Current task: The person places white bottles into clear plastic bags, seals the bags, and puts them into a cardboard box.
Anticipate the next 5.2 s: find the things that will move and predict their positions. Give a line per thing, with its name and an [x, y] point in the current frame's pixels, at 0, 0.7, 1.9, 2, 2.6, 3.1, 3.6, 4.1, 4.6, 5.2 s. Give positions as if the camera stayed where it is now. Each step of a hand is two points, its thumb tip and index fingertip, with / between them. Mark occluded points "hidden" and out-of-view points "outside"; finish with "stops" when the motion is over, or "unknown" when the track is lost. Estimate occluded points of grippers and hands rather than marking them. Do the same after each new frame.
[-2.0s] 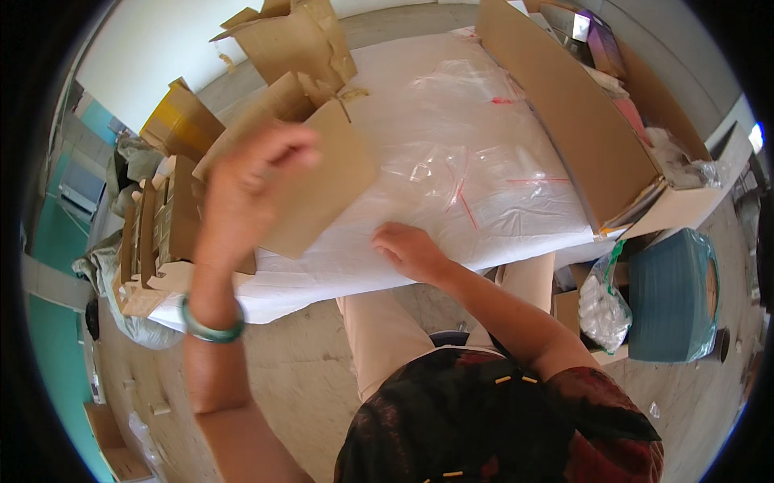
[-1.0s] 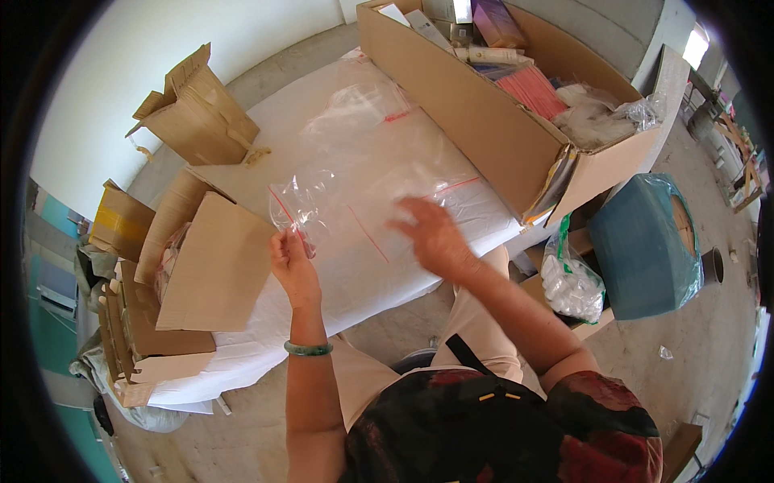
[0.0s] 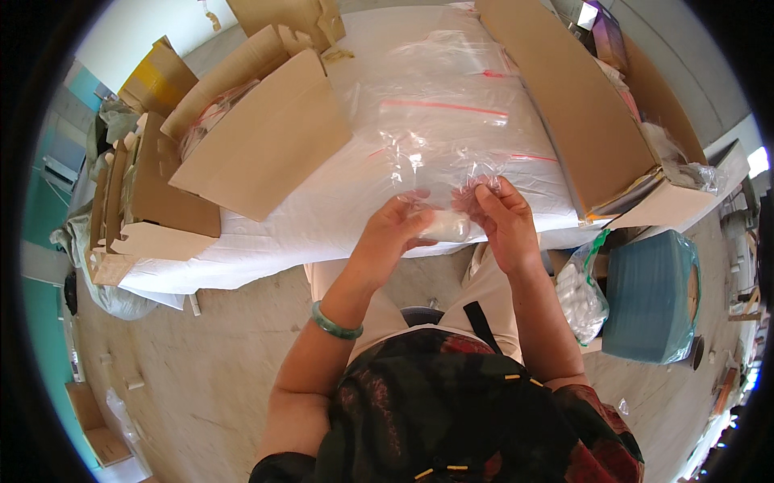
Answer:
small white bottle in a clear zip bag: [444, 220] [429, 221] [415, 212] [422, 216] [416, 224] [419, 219] [418, 215] [418, 212] [672, 122] [655, 126]
left hand: [429, 212]/[427, 192] [408, 211]/[416, 203] [401, 217]/[404, 200] [411, 228]/[410, 199] [398, 213]/[394, 186] [403, 233]/[398, 192] [408, 207]/[405, 194] [411, 220]/[406, 188] [379, 183]/[375, 164] [401, 178]/[401, 167]
right hand: [485, 188]/[475, 182] [454, 201]/[445, 206] [435, 247]/[431, 208] [443, 237]/[439, 205] [434, 265]/[429, 216] [451, 230]/[440, 211] [447, 248]/[442, 211] [459, 222]/[457, 217] [694, 165]/[701, 150] [675, 133]/[671, 125]

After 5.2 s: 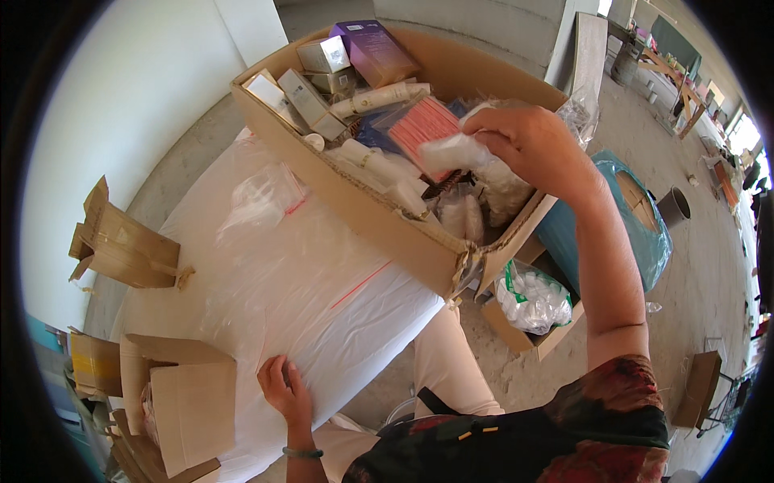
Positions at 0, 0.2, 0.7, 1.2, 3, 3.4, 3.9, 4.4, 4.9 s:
small white bottle in a clear zip bag: [455, 153] [452, 154] [466, 191] hidden hidden hidden hidden hidden hidden
tall white bottle with gold band: [373, 163] [373, 163] [373, 163] hidden [327, 366] [341, 393] [334, 407] [331, 389] [309, 402]
clear zip bag with red strip: [239, 321] [239, 321] [239, 321] [239, 321] [284, 416] [301, 400] [309, 414] stops
left hand: [290, 368]/[284, 359] [289, 368]/[285, 361] [290, 367]/[285, 360] [296, 363]/[291, 359] [289, 436]/[278, 425] [319, 418]/[300, 404] [323, 425]/[289, 406] [345, 436]/[309, 418] [356, 443]/[324, 431]
right hand: [487, 131]/[478, 122] [473, 141]/[471, 137] [425, 146]/[419, 139] [406, 141]/[394, 132] [330, 404]/[308, 362] [341, 425]/[316, 379] [332, 433]/[311, 401] [332, 409]/[313, 382] [336, 415]/[315, 382]

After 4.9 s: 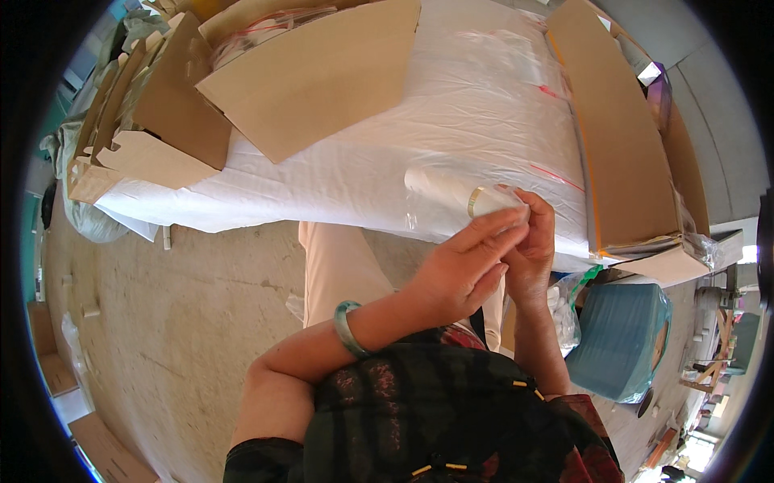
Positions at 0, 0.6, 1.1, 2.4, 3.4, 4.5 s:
tall white bottle with gold band: [464, 197] [479, 184] [466, 187] [453, 182] [439, 217] [404, 187]
clear zip bag with red strip: [450, 208] [464, 204] [458, 213] [470, 203] [476, 219] [427, 165]
left hand: [500, 269]/[522, 227] [440, 198]/[470, 225] [450, 221]/[458, 232] [455, 213]/[442, 175] [448, 210]/[453, 200] [391, 166]/[405, 152]
right hand: [489, 230]/[522, 188] [518, 209]/[539, 182] [496, 209]/[517, 184] [559, 206]/[560, 173] [537, 186]/[521, 185] [479, 234]/[462, 205]

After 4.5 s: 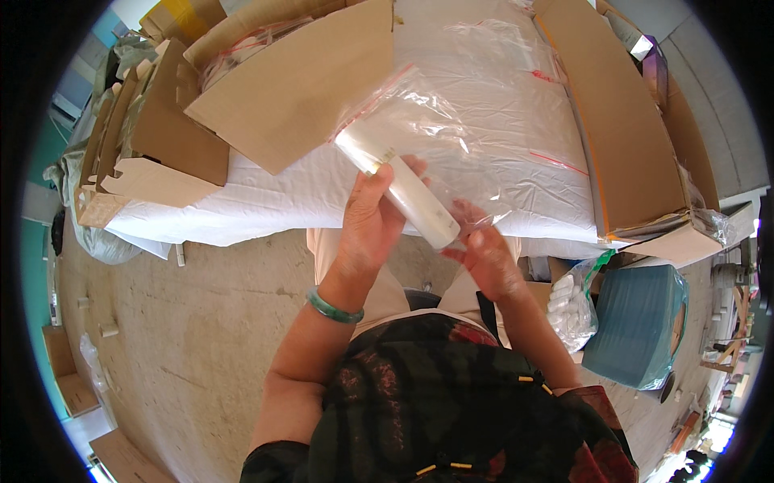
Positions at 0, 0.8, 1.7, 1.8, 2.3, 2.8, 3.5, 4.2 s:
tall white bottle with gold band: [399, 187] [435, 218] [432, 213] [434, 214] [437, 208] [438, 209] [429, 208] [407, 203]
clear zip bag with red strip: [421, 163] [449, 191] [440, 208] [442, 209] [441, 208] [441, 205] [430, 203] [404, 199]
left hand: [382, 167]/[397, 152] [393, 192]/[397, 183] [379, 191]/[387, 185] [378, 198]/[386, 186] [383, 199]/[377, 178] [381, 197]/[377, 176] [374, 183]/[367, 175] [405, 210]/[410, 177]
right hand: [478, 228]/[461, 199] [487, 231]/[482, 212] [502, 216]/[488, 204] [504, 216]/[490, 206] [491, 231]/[487, 207] [504, 219]/[498, 200] [482, 241]/[488, 207] [475, 218]/[457, 209]

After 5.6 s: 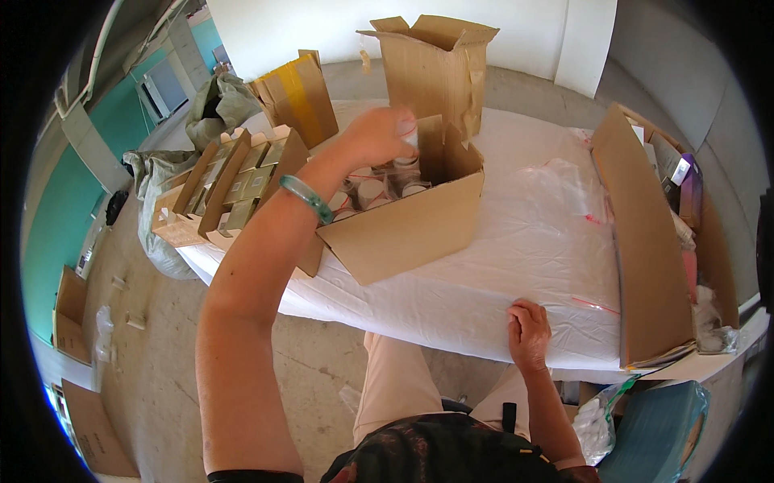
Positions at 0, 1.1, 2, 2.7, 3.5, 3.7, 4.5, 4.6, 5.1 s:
tall white bottle with gold band: [408, 151] [398, 168] hidden hidden hidden hidden hidden hidden hidden
clear zip bag with red strip: [408, 151] [398, 168] hidden hidden hidden hidden hidden hidden hidden
clear zip bag with red strip: [593, 287] [593, 287] [593, 287] [559, 311] [552, 330] [553, 328] [541, 330] [540, 328] [534, 336]
left hand: [410, 152]/[408, 126] [379, 156]/[392, 145] [503, 309]/[512, 295] [539, 328]/[543, 319] [534, 362]/[532, 333] [533, 364]/[527, 335] [511, 341]/[519, 331] [511, 342]/[518, 331] [503, 336]/[512, 331]
right hand: [514, 317]/[514, 312] [514, 317]/[513, 313] [564, 305]/[566, 295] [549, 322]/[540, 314] [542, 337]/[541, 342] [537, 338]/[540, 344] [526, 337]/[517, 337] [525, 337]/[516, 338] [521, 341]/[515, 342]

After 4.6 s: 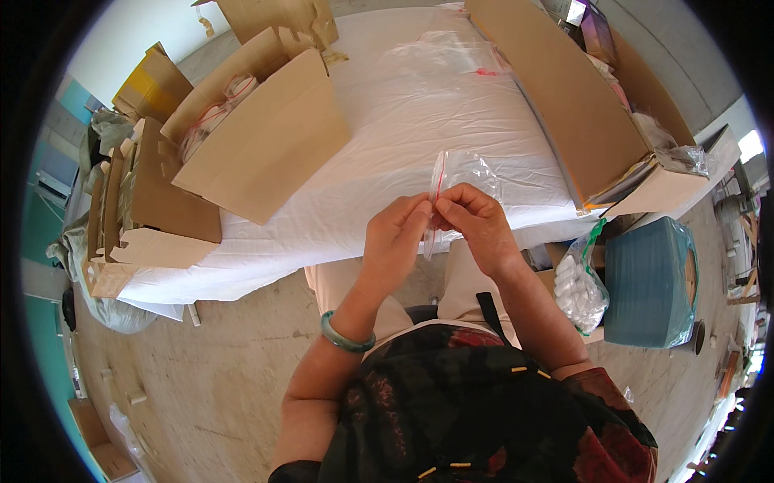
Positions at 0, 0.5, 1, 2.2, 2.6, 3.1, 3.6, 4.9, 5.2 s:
clear zip bag with red strip: [463, 191] [460, 201] [406, 197] [413, 155] [411, 164] stops
purple carton: [597, 34] [597, 34] [597, 34] [597, 34] [593, 19] [595, 29] [595, 29] [595, 38] [588, 18]
left hand: [429, 213]/[434, 199] [417, 210]/[427, 201] [366, 202]/[373, 200] [419, 162]/[425, 149] [416, 173]/[424, 159] stops
right hand: [443, 202]/[434, 207] [441, 208]/[434, 212] [439, 216]/[436, 218] [652, 34]/[646, 34] [579, 43]/[579, 37] [559, 66]/[566, 51] [572, 70]/[581, 71] [594, 63]/[616, 58] [591, 41]/[594, 31]

